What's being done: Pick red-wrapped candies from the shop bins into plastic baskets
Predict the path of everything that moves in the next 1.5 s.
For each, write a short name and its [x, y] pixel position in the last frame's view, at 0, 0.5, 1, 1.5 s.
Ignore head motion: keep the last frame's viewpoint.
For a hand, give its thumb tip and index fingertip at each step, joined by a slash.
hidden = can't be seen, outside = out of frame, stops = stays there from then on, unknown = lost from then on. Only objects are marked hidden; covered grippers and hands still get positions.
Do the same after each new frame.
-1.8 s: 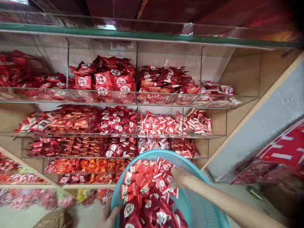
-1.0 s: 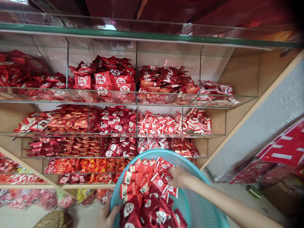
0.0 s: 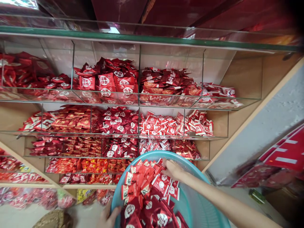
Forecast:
right hand: [164, 172]/[164, 167] [171, 165]/[168, 166] [181, 174]/[177, 177] [178, 169]/[178, 172]

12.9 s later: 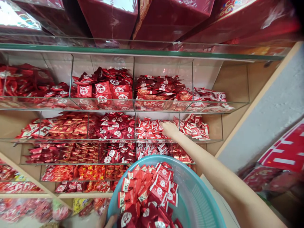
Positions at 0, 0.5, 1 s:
red and white candy packet: [160, 127] [160, 133] [158, 187]
right hand: [165, 130]/[161, 126] [162, 139]/[160, 131] [163, 197]/[159, 186]

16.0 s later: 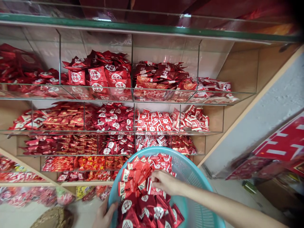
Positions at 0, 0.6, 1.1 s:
right hand: [154, 186]/[154, 185] [152, 169]/[152, 172] [152, 140]/[152, 144]

